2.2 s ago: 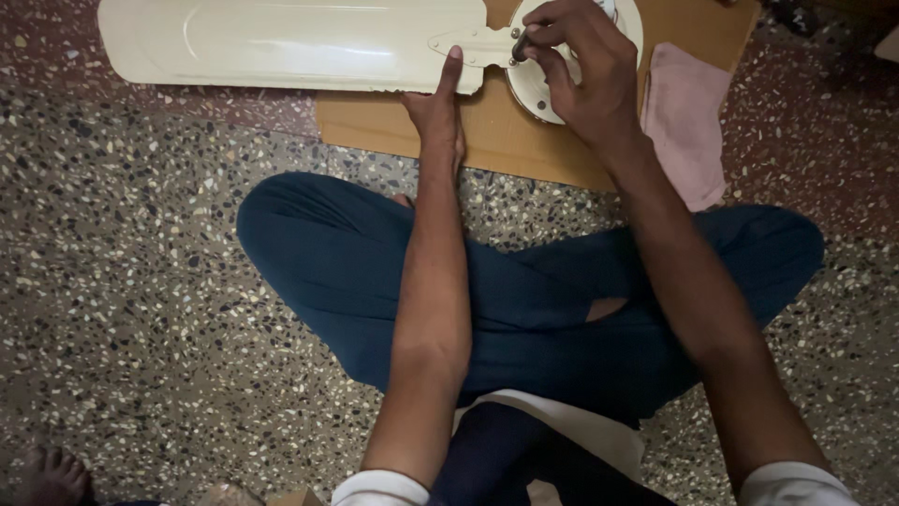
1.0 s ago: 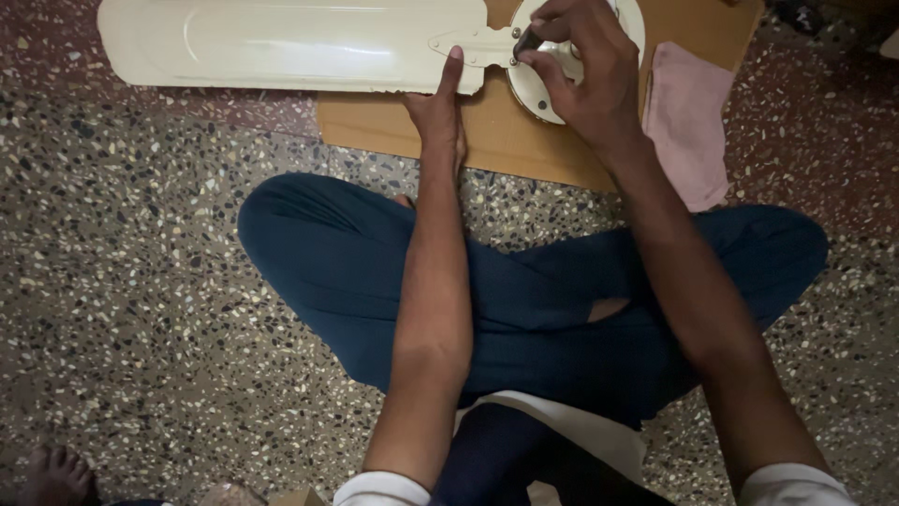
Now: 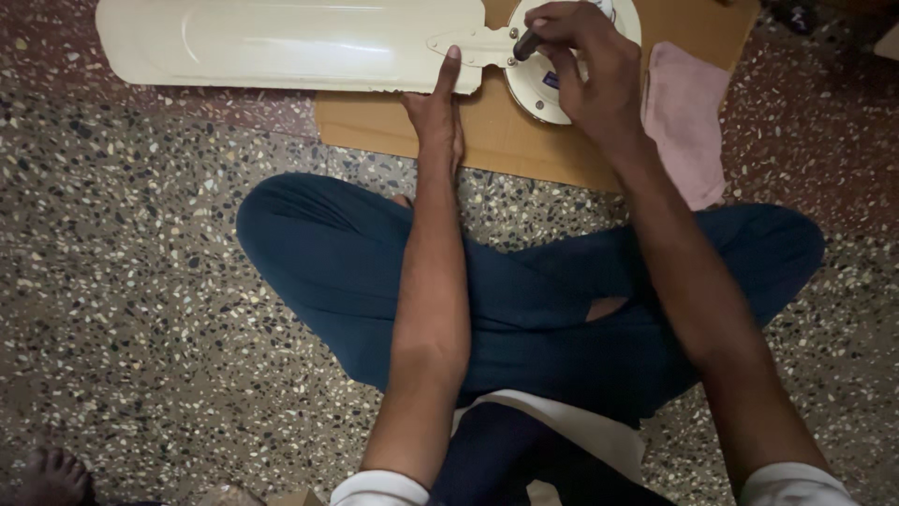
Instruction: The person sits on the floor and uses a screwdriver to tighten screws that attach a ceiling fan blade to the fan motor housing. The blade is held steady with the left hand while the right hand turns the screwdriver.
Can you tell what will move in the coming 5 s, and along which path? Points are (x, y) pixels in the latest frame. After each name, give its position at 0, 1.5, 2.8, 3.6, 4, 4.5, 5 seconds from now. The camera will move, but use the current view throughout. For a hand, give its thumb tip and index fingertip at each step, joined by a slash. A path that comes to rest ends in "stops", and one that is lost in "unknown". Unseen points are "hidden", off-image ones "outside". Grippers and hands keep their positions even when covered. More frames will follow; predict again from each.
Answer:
left hand: (455, 55)/(420, 38) (457, 55)/(423, 41) (431, 62)/(417, 50) stops
right hand: (550, 39)/(544, 22) (567, 33)/(560, 21) (569, 30)/(559, 18) (563, 36)/(558, 22) (555, 38)/(541, 31) (556, 40)/(545, 24) (540, 47)/(546, 28)

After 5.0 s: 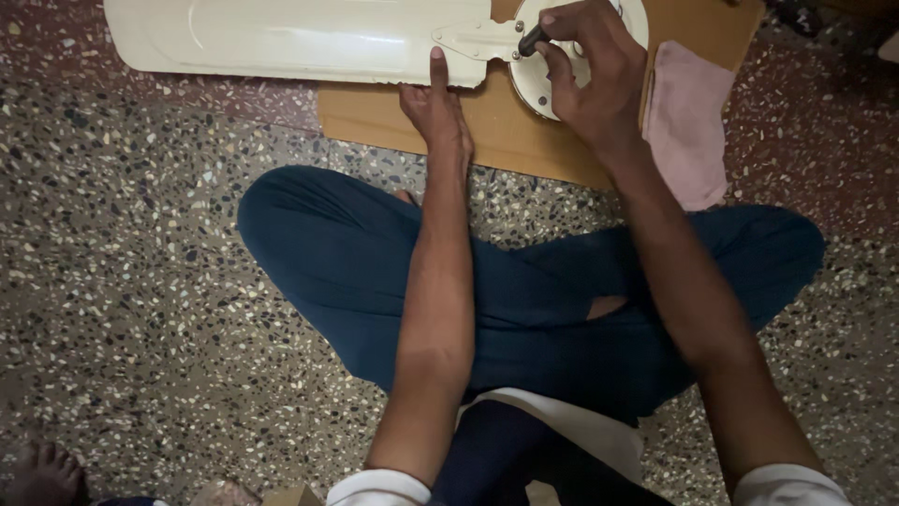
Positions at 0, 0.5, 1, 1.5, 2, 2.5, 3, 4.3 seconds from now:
right hand: (547, 44)/(554, 26) (543, 44)/(554, 28) (537, 43)/(552, 30) (548, 39)/(560, 23) (563, 29)/(574, 7) (553, 46)/(555, 29) (548, 42)/(550, 17) (543, 39)/(555, 21)

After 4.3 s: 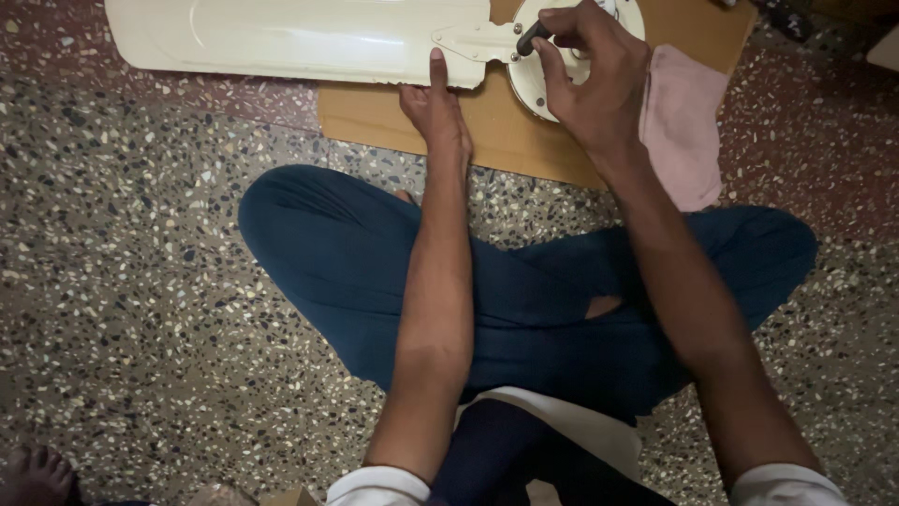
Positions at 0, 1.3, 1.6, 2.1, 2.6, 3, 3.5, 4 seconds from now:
black-handled screwdriver: (531, 38) (648, 104) (645, 104) (646, 132) (714, 58) (597, 3) (548, 3) (556, 8)
cream fan blade with attached motor housing: (354, 32) (366, 38) (365, 41) (370, 38) (366, 14) (361, 19) (367, 30) (376, 36)
right hand: (540, 40)/(552, 22) (624, 72)/(620, 77) (622, 73)/(615, 73) (622, 100)/(619, 92) (747, 44)/(733, 31) outside outside outside

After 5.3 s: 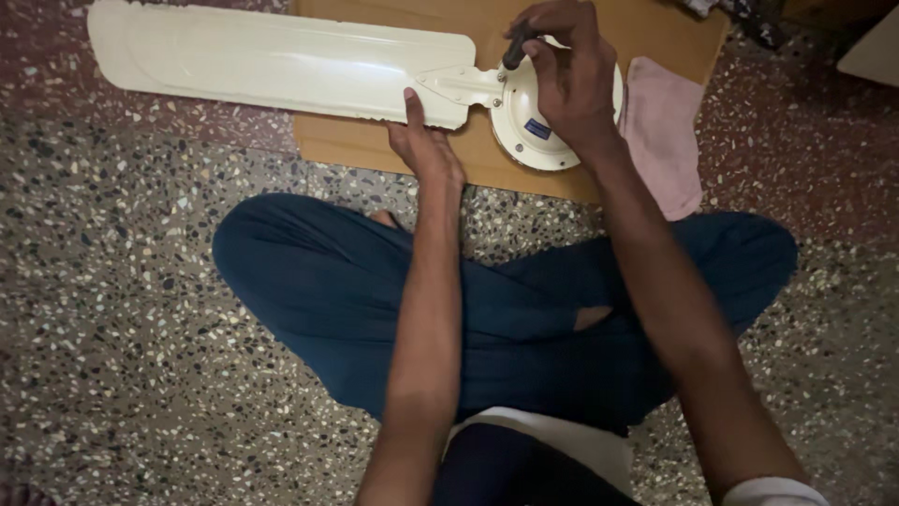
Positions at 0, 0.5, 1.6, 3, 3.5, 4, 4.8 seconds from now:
right hand: (529, 39)/(536, 23) (511, 70)/(515, 46) (519, 71)/(526, 44) (540, 58)/(526, 53) (534, 65)/(528, 53) (509, 71)/(531, 53) (509, 73)/(520, 50)

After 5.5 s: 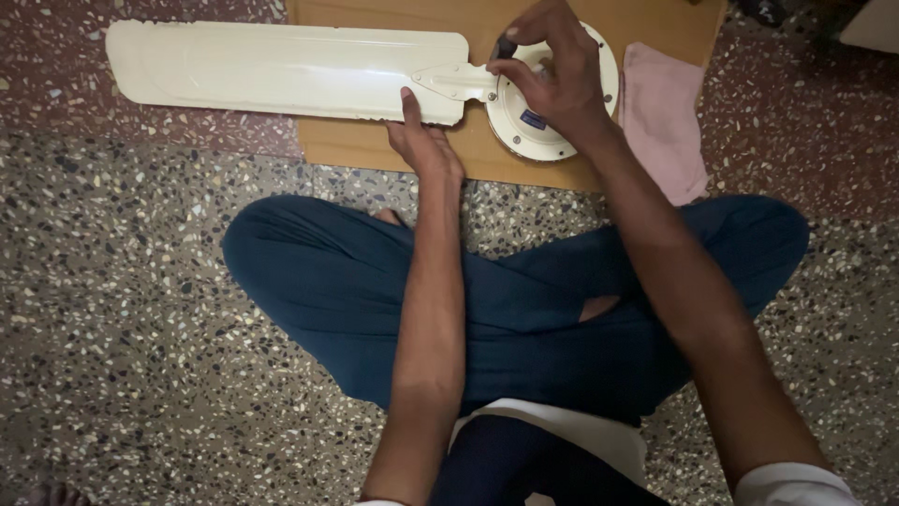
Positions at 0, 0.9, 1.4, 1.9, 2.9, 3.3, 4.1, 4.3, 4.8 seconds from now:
right hand: (490, 67)/(521, 34) (489, 66)/(514, 36) (502, 53)/(518, 38) (510, 52)/(503, 43) (502, 52)/(515, 34) (510, 48)/(505, 29) (513, 45)/(507, 28) (507, 48)/(508, 32) (494, 55)/(517, 31)

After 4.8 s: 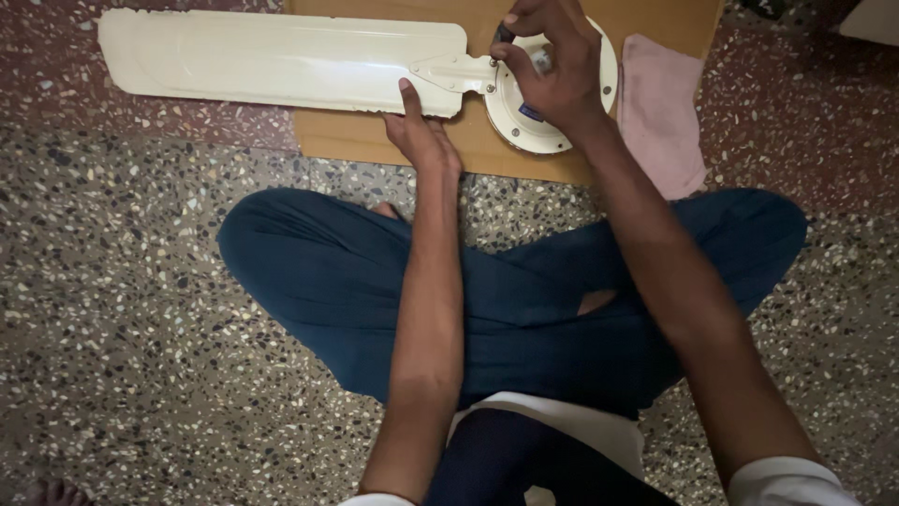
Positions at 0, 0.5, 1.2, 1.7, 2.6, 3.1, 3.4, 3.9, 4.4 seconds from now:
right hand: (495, 48)/(518, 25) (512, 37)/(509, 20) (493, 52)/(517, 25) (500, 44)/(510, 15) (501, 43)/(518, 20) (501, 39)/(515, 19) (507, 41)/(509, 19) (504, 44)/(514, 21) (518, 35)/(513, 15)

